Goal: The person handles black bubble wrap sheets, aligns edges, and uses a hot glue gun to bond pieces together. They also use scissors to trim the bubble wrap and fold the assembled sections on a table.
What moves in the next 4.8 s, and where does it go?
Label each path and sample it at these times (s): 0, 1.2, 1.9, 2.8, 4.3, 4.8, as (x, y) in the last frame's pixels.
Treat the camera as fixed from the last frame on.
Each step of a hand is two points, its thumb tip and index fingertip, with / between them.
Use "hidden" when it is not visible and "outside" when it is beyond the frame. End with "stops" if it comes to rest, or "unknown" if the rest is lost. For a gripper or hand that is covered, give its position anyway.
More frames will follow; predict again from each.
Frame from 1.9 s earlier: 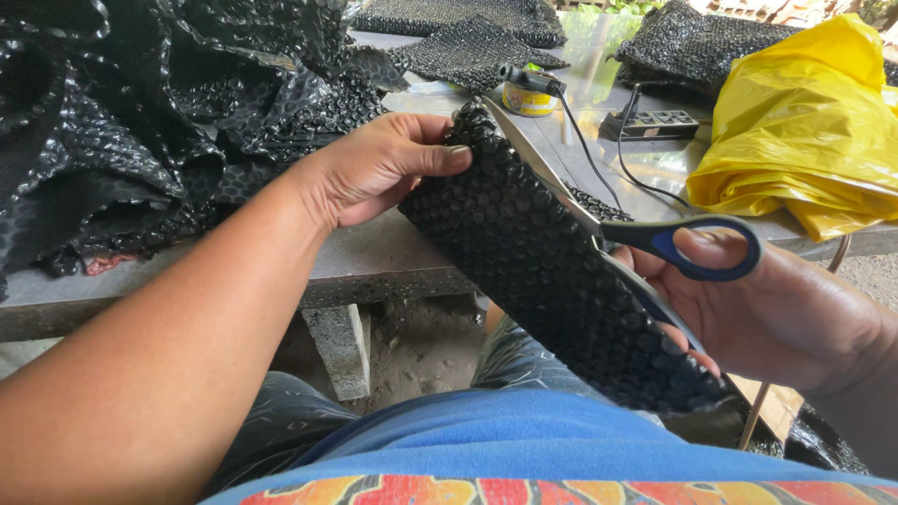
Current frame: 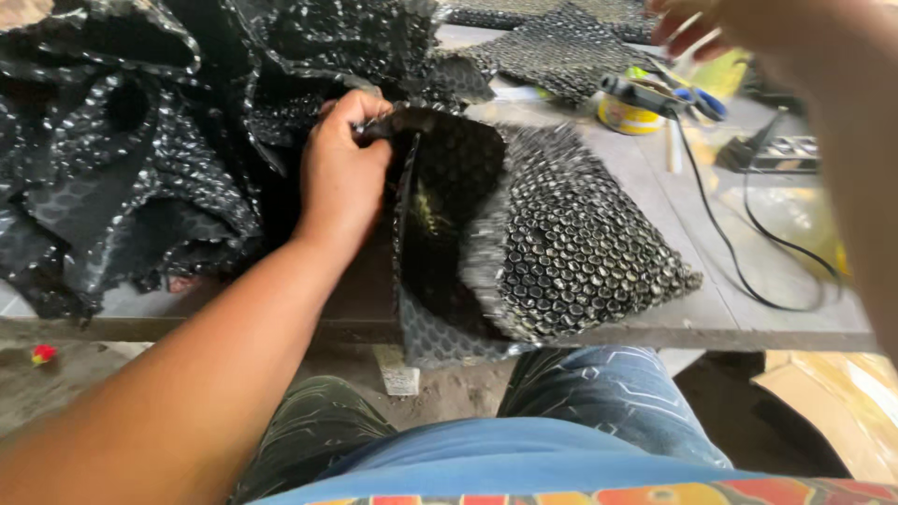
black bubble wrap sheet: (561, 231) (533, 277) (523, 263) (530, 182) (499, 222) (488, 248)
black bubble wrap sheet: (428, 302) (442, 452) (562, 275) stops
large cluster of folded black bubble wrap: (196, 140) (196, 140) (197, 161) (133, 264) stops
left hand: (376, 142)/(385, 113) (387, 242)/(365, 252) (88, 136)/(107, 106) (401, 220)/(378, 134) (452, 195)/(446, 171) (457, 236)/(467, 205)
right hand: (656, 20)/(630, 43) (542, 418)/(496, 289) (533, 382)/(493, 299) (618, 219)/(626, 233) (544, 288)/(536, 264) (535, 281)/(540, 252)

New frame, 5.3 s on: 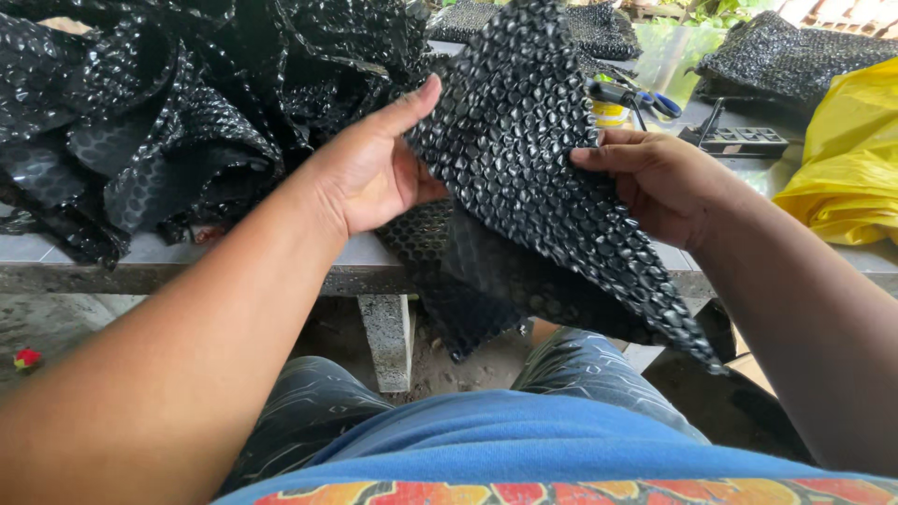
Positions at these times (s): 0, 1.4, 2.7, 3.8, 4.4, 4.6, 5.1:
black bubble wrap sheet: (533, 175) (526, 257) (539, 262) (536, 239) (543, 251) (541, 270) (545, 243)
left hand: (442, 101)/(469, 112) (473, 219)/(474, 212) (546, 207)/(526, 205) (573, 157)/(560, 159) (576, 158)/(568, 164) (565, 175)/(555, 181) (551, 144)/(555, 159)
right hand: (584, 159)/(585, 159) (598, 253)/(566, 233) (587, 208)/(574, 210) (593, 138)/(578, 131) (583, 138)/(589, 137) (571, 156)/(575, 156) (575, 145)/(562, 151)

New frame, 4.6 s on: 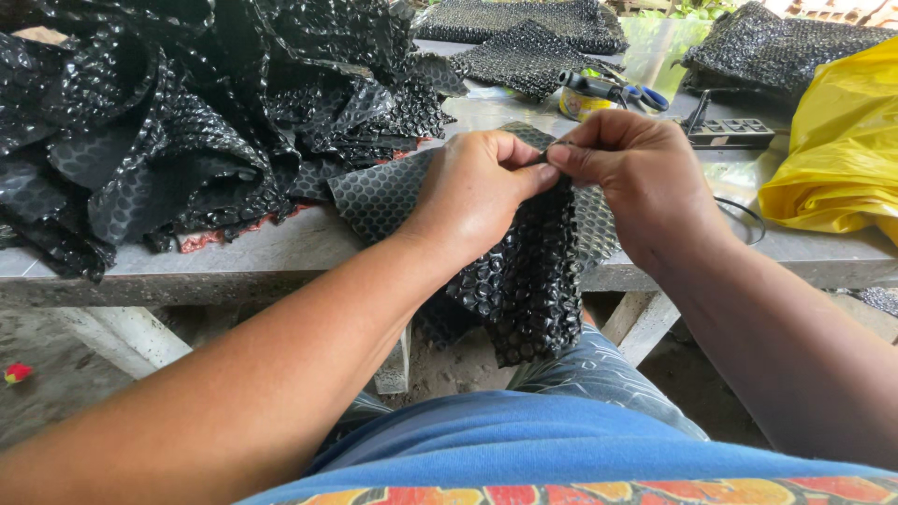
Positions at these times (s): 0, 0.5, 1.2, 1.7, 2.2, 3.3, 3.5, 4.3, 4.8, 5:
black hot glue gun: (591, 84) (591, 84) (591, 84) (591, 84) (591, 84) (623, 31) (623, 47) (543, 108) (532, 111) (535, 111)
black bubble wrap sheet: (530, 267) (534, 240) (545, 223) (528, 268) (550, 258) (483, 206) (458, 207) (386, 211) (394, 219) (397, 220)
left hand: (552, 172)/(543, 178) (537, 141)/(542, 156) (526, 111)/(549, 155) (554, 145)/(555, 191) (548, 133)/(565, 181) (465, 119)/(505, 164) (457, 112)/(496, 159) (377, 72)/(427, 121) (380, 66)/(430, 121) (383, 69)/(433, 126)
right hand: (557, 152)/(561, 152) (561, 141)/(548, 148) (575, 128)/(568, 129) (570, 152)/(558, 146) (571, 144)/(559, 149) (644, 35)/(643, 38) (644, 53)/(620, 60) (581, 99)/(540, 122) (568, 97)/(542, 133) (569, 98)/(546, 135)

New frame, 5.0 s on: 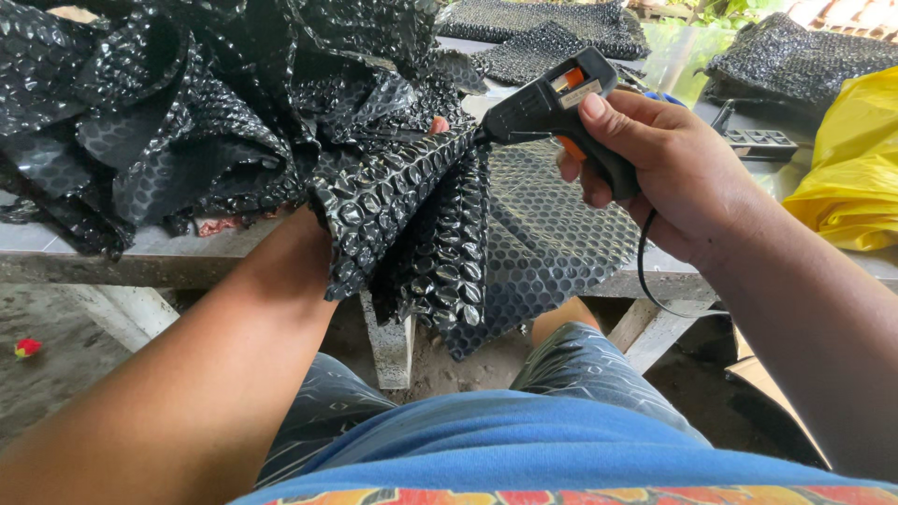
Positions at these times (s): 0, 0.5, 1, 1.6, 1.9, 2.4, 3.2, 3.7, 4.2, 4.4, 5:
black hot glue gun: (560, 108) (572, 106) (582, 110) (611, 129) (601, 138) (554, 155) (537, 144) (552, 142) (677, 75) (645, 87) (632, 94)
black bubble wrap sheet: (413, 213) (415, 212) (415, 214) (426, 222) (443, 242) (460, 261) (462, 263) (460, 258) (446, 246) (446, 248) (490, 210)
left hand: (407, 59)/(453, 120) (410, 60)/(455, 127) (421, 71)/(460, 140) (495, 172)/(451, 165) (483, 190)/(444, 170) (481, 209)/(475, 193) (486, 210)/(479, 200) (484, 204)/(472, 198) (468, 191)/(447, 180) (472, 196)/(451, 195) (488, 123)/(487, 142)
right hand: (596, 97)/(570, 134) (607, 98)/(583, 133) (619, 100)/(592, 133) (651, 114)/(619, 130) (639, 124)/(607, 142) (574, 133)/(554, 153) (545, 132)/(548, 165) (564, 126)/(563, 157) (691, 61)/(673, 77) (661, 60)/(653, 77) (517, 138)/(507, 149)

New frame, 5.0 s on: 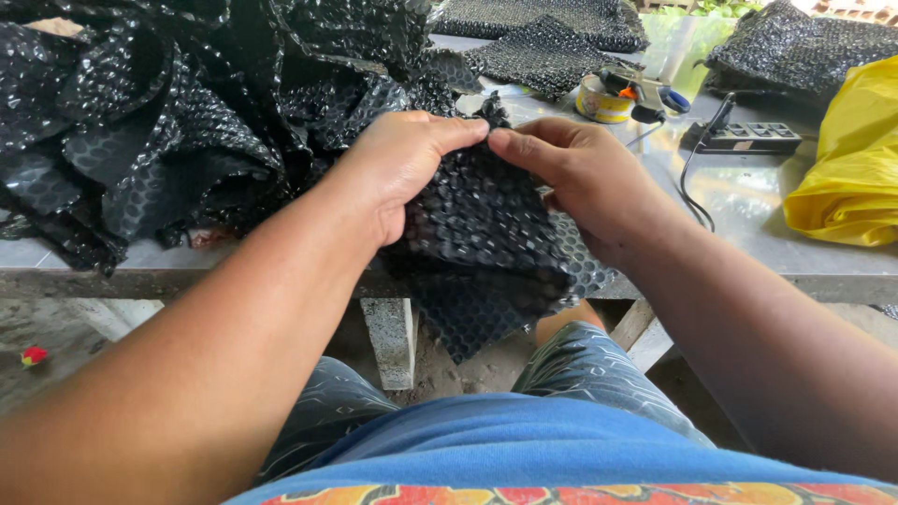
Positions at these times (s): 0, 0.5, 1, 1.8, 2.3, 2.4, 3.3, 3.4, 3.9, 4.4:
black bubble wrap sheet: (484, 210) (498, 251) (503, 266) (506, 269) (507, 272) (506, 270) (496, 274) (497, 273) (502, 279) (493, 255)
left hand: (479, 124)/(480, 143) (449, 103)/(465, 146) (487, 133)/(469, 124) (430, 128)/(438, 114) (432, 125)/(432, 171) (444, 131)/(438, 180) (421, 155)/(440, 151) (421, 145)/(440, 150) (424, 134)/(428, 181) (399, 117)/(395, 183)
right hand: (508, 138)/(499, 149) (491, 185)/(494, 187) (487, 203)/(494, 201) (488, 210)/(498, 211) (489, 211)/(495, 212) (488, 210)/(494, 212) (488, 204)/(490, 214) (487, 204)/(489, 214) (492, 209)/(495, 219) (485, 185)/(490, 196)

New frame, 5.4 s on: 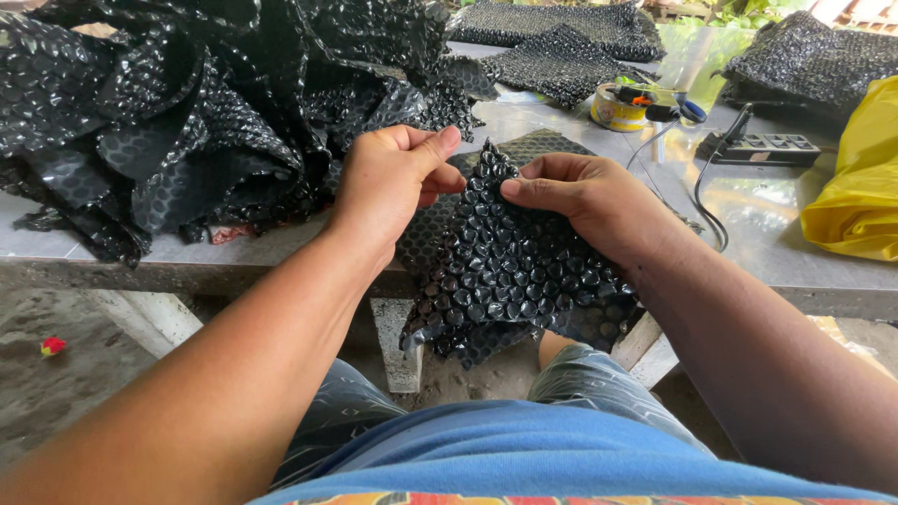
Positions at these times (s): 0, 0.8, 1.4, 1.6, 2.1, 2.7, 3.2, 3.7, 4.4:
black bubble wrap sheet: (508, 255) (508, 247) (507, 252) (509, 251) (511, 257) (502, 279) stops
left hand: (451, 135)/(451, 152) (439, 136)/(433, 145) (443, 135)/(455, 138) (436, 108)/(465, 125) (473, 111)/(481, 152) (487, 135)/(471, 125) (465, 120)/(465, 140) (483, 142)/(482, 153) (461, 102)/(474, 134)
right hand: (509, 186)/(516, 199) (511, 174)/(513, 186) (511, 179)/(514, 194) (512, 179)/(516, 192) (505, 188)/(509, 198) (487, 213)/(492, 213) stops

